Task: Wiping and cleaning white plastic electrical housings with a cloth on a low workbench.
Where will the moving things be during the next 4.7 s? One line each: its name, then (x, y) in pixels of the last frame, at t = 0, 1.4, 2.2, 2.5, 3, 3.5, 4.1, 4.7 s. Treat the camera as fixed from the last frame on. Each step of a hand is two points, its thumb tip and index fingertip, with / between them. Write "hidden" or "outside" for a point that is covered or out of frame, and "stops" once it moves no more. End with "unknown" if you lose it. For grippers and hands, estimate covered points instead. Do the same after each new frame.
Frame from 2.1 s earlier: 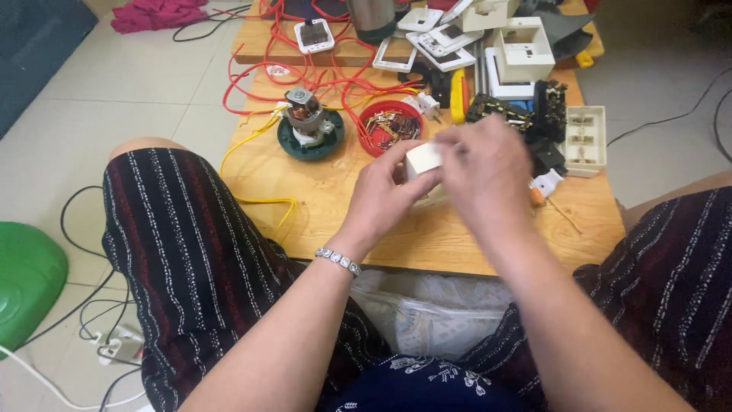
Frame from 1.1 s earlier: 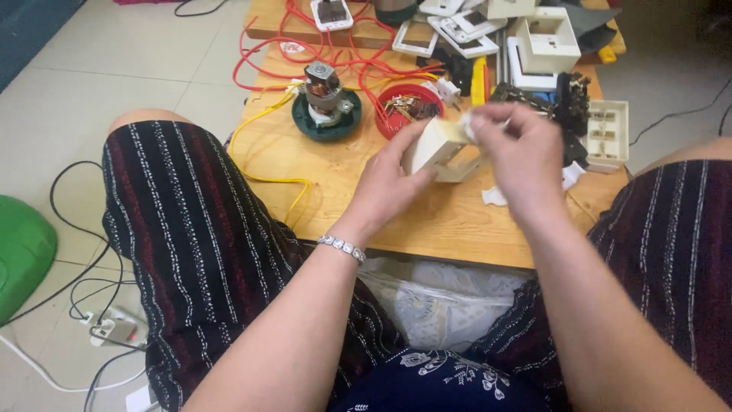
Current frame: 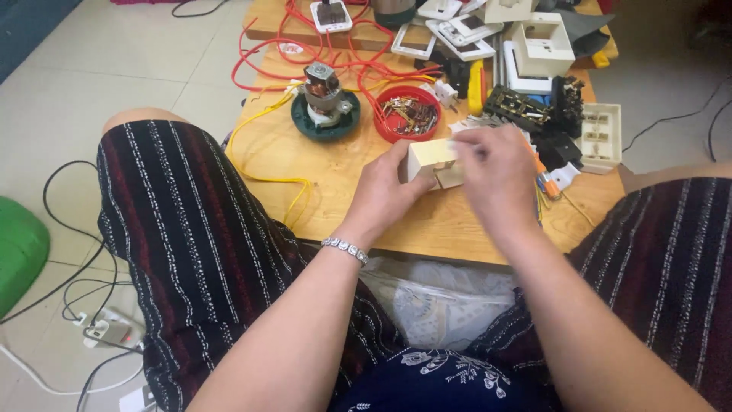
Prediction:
cream plastic open-frame socket housing: (440, 162) (444, 178) (425, 179) (445, 183) (444, 170) (441, 174) (431, 165) (417, 163)
small crumpled white cloth: (459, 148) (480, 139) (437, 170) (464, 148) (472, 150) (449, 150) (418, 181) (424, 170)
left hand: (433, 184)/(418, 157) (439, 179)/(419, 133) (449, 211)/(418, 163) (450, 213)/(423, 160) (447, 203)/(417, 140) (449, 206)/(416, 148) (439, 200)/(413, 150) (446, 199)/(417, 150)
right hand: (459, 151)/(456, 144) (484, 142)/(485, 132) (438, 174)/(432, 163) (467, 152)/(468, 140) (471, 153)/(473, 139) (448, 155)/(454, 142) (420, 182)/(422, 179) (427, 186)/(416, 159)

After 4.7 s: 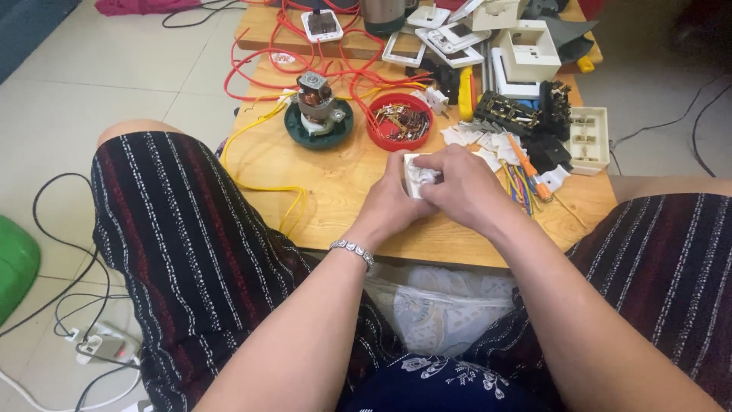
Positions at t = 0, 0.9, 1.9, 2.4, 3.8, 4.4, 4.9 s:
cream plastic open-frame socket housing: (416, 169) (417, 181) (416, 185) (455, 182) (424, 193) stops
small crumpled white cloth: (423, 176) (422, 167) (421, 167) (518, 156) (441, 190) (436, 172) (438, 179)
left hand: (446, 205)/(415, 157) (443, 204)/(413, 161) (442, 205)/(414, 162) (452, 214)/(422, 130) (440, 217)/(420, 172) stops
right hand: (426, 192)/(415, 165) (410, 175)/(418, 168) (409, 171)/(415, 167) (500, 155)/(508, 150) (435, 198)/(434, 190) (432, 177)/(431, 170) (434, 184)/(434, 179)

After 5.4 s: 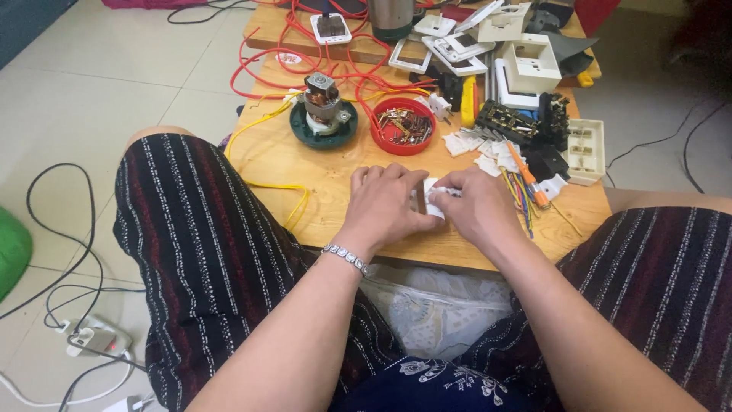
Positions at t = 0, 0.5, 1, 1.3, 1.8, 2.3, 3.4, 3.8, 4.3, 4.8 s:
cream plastic open-frame socket housing: (427, 197) (429, 196) (427, 195) (426, 193) (428, 194) (422, 197) (420, 195) (421, 194) (424, 183) (428, 172)
small crumpled white cloth: (443, 192) (441, 187) (439, 174) (442, 193) (438, 171) (444, 193) (436, 180) (437, 173) (460, 192) (438, 191)
left hand: (437, 222)/(424, 175) (438, 219)/(423, 171) (440, 219)/(425, 172) (438, 218)/(424, 172) (446, 220)/(424, 172) (436, 225)/(422, 159) (436, 220)/(421, 148) (436, 217)/(420, 148) (432, 213)/(423, 147) (426, 208)/(422, 146)
right hand: (438, 198)/(437, 192) (440, 193)/(438, 189) (436, 179)/(434, 174) (442, 199)/(438, 195) (438, 176)/(436, 170) (441, 202)/(438, 194) (433, 185)/(433, 179) (432, 175)/(432, 172) (454, 198)/(454, 189) (435, 196)/(437, 189)

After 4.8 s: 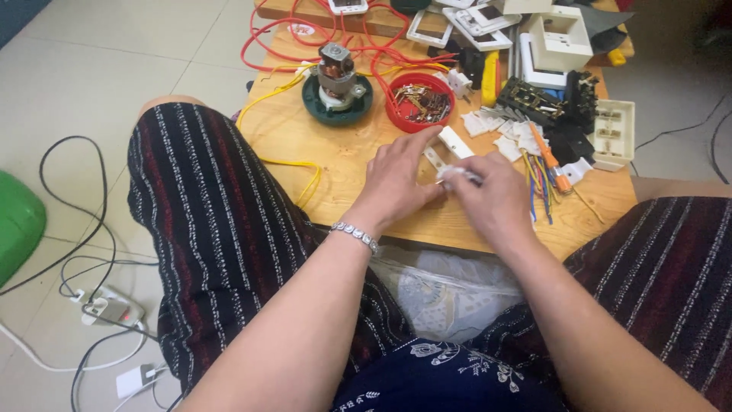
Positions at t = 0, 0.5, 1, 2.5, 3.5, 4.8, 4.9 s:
cream plastic open-frame socket housing: (444, 154) (446, 156) (446, 153) (444, 154) (459, 165) (459, 173) (464, 169)
small crumpled white cloth: (454, 175) (481, 157) (447, 176) (454, 171) (482, 134) (474, 141) (483, 136)
left hand: (441, 192)/(439, 127) (447, 193)/(440, 124) (447, 193)/(442, 129) (431, 203)/(426, 127) (448, 201)/(439, 111) (454, 189)/(425, 151) (454, 192)/(429, 152)
right hand: (450, 180)/(453, 172) (478, 162)/(481, 153) (450, 182)/(449, 172) (452, 171)/(454, 168) (478, 139)/(479, 135) (476, 142)/(479, 138) (486, 132)/(489, 129)

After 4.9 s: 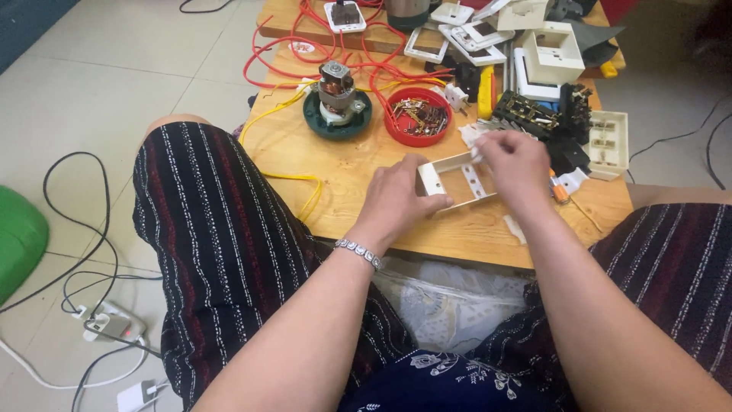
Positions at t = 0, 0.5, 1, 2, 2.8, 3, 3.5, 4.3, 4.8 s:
cream plastic open-frame socket housing: (459, 182) (463, 173) (460, 176) (463, 176) (460, 174) (462, 175) (433, 171) (459, 167) (457, 175)
small crumpled white cloth: (477, 150) (493, 132) (496, 152) (500, 152) (494, 157) (509, 162) (446, 172) (435, 171) (495, 152)
left hand: (450, 205)/(424, 166) (446, 199)/(431, 142) (443, 198)/(434, 169) (441, 200)/(432, 172) (441, 198)/(431, 176) (441, 198)/(431, 176) (435, 195)/(430, 174) (436, 193)/(430, 175) (439, 199)/(429, 176)
right hand: (480, 146)/(482, 143) (504, 128)/(513, 106) (481, 160)/(495, 142) (498, 159)/(503, 157) (489, 162)/(492, 165) (498, 160)/(498, 164) (438, 172)/(440, 173) (434, 171)/(434, 171) (488, 155)/(492, 156)

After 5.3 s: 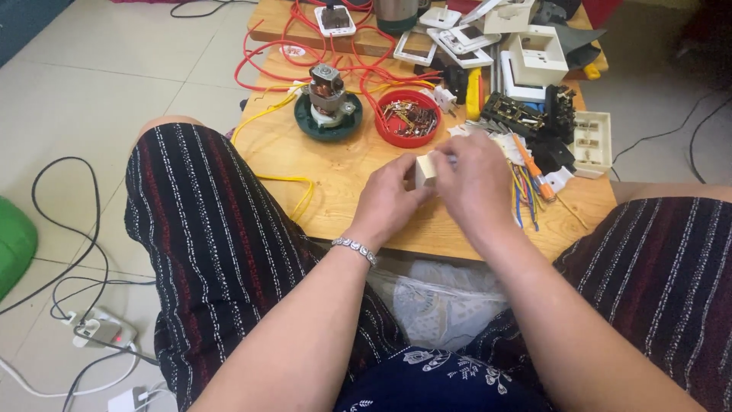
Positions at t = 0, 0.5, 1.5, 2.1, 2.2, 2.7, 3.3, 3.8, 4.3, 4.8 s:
cream plastic open-frame socket housing: (428, 171) (451, 172) (452, 169) (455, 168) (455, 168) (429, 171) (444, 170) (449, 170) stops
small crumpled white cloth: (447, 158) (492, 151) (486, 151) (494, 146) (496, 146) (445, 165) (469, 153) (484, 147) (427, 166) (492, 148)
right hand: (436, 158)/(440, 154) (477, 149)/(481, 147) (475, 159)/(481, 143) (495, 152)/(491, 137) (494, 151)/(494, 139) (442, 169)/(443, 162) (465, 156)/(465, 151) (478, 152)/(481, 147) (425, 171)/(426, 163) (484, 151)/(489, 145)

